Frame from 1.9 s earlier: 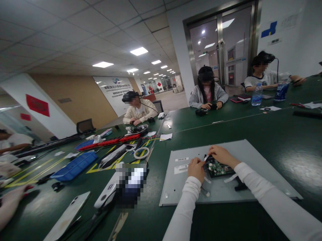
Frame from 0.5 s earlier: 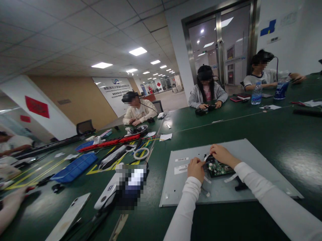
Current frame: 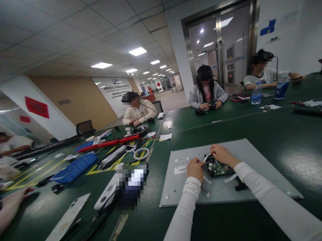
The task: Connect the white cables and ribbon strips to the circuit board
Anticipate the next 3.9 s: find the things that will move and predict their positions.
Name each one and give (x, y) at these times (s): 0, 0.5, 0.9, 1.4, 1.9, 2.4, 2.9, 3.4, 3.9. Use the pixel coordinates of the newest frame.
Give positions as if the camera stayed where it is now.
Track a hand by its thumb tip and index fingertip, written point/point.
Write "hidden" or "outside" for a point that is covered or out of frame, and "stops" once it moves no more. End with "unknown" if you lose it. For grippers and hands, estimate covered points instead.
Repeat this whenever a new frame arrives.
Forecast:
left hand: (201, 166)/(205, 165) (201, 166)/(205, 160) (201, 168)/(207, 159) (201, 168)/(206, 162) (201, 167)/(205, 164) (193, 165)/(194, 160) (194, 169)/(189, 159) (195, 170)/(190, 162) (180, 170)/(179, 162)
right hand: (214, 152)/(211, 155) (213, 155)/(208, 156) (212, 155)/(207, 157) (213, 154)/(209, 156) (213, 153)/(211, 155) (214, 151)/(210, 149) (226, 153)/(224, 152) (219, 197)/(210, 181) (233, 190)/(223, 178)

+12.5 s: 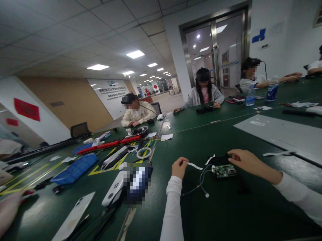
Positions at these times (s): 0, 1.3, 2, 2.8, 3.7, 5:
white ribbon strip: (210, 159) (193, 171) (186, 168) (185, 168) (189, 170) (190, 167)
white ribbon strip: (195, 166) (186, 173) (185, 172) (182, 170) (186, 171) (188, 169)
white ribbon strip: (276, 154) (276, 154) (276, 154) hidden (190, 169) (192, 171)
left hand: (185, 163)/(188, 162) (184, 165)/(186, 164) (188, 165)/(184, 163) (185, 165)/(181, 160) (189, 165)/(185, 160) (191, 165)/(189, 162)
right hand: (230, 160)/(227, 155) (191, 161)/(190, 160) (190, 162)/(187, 161) unknown

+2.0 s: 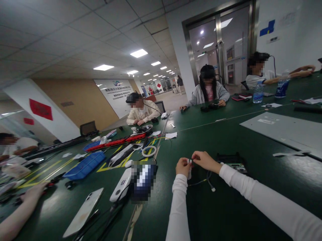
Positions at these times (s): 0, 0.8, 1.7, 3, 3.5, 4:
grey metal panel: (289, 134) (289, 134) (289, 134) (289, 134) (263, 137) (255, 138)
white ribbon strip: (191, 166) (190, 166) (193, 168) (195, 166) (207, 166) (207, 159)
white ribbon strip: (190, 170) (187, 168) (191, 169) (193, 168) (205, 168) (204, 160)
white ribbon strip: (287, 154) hidden (195, 168) (198, 169) (211, 164) (210, 157)
left hand: (192, 163)/(189, 161) (190, 163)/(186, 158) (194, 164)/(190, 159) (196, 163)/(193, 160) (210, 166)/(204, 156) (208, 162)/(204, 154)

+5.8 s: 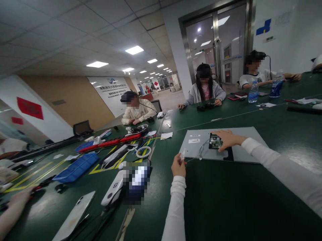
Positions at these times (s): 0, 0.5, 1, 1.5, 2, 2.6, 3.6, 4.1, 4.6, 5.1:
grey metal panel: (222, 145) (222, 145) (224, 145) (227, 166) (228, 183) stops
circuit board in black frame with cables: (217, 142) (218, 143) (218, 143) (218, 143) (218, 177) (220, 171) (218, 166) (217, 166) (215, 168) (215, 168)
white ribbon strip: (183, 157) (181, 155) (180, 154) (181, 153) (184, 155) (187, 156) (185, 159) (185, 154) (188, 155) (200, 166)
white ribbon strip: (182, 158) (180, 156) (179, 156) (180, 155) (182, 157) (185, 158) (184, 161) (185, 159) (187, 160) (192, 173)
white ribbon strip: (184, 155) (182, 154) (181, 153) (182, 151) (184, 153) (187, 154) (185, 157) (185, 152) (189, 152) (194, 171)
left hand: (183, 160)/(181, 154) (183, 159)/(181, 154) (182, 158)/(178, 153) (182, 158)/(179, 152) (184, 160)/(182, 154) (187, 160)/(185, 155) (187, 160)/(184, 157) (186, 155)/(183, 151) (190, 156)/(187, 153) (201, 170)/(200, 165)
right hand: (220, 151)/(212, 131) (223, 134)/(224, 128) (240, 136)/(248, 134) (240, 150)/(242, 141) (229, 182)/(220, 160) (227, 183)/(215, 157) (225, 177)/(216, 153) (224, 178)/(214, 153) (210, 152)/(208, 146) (208, 159)/(206, 156)

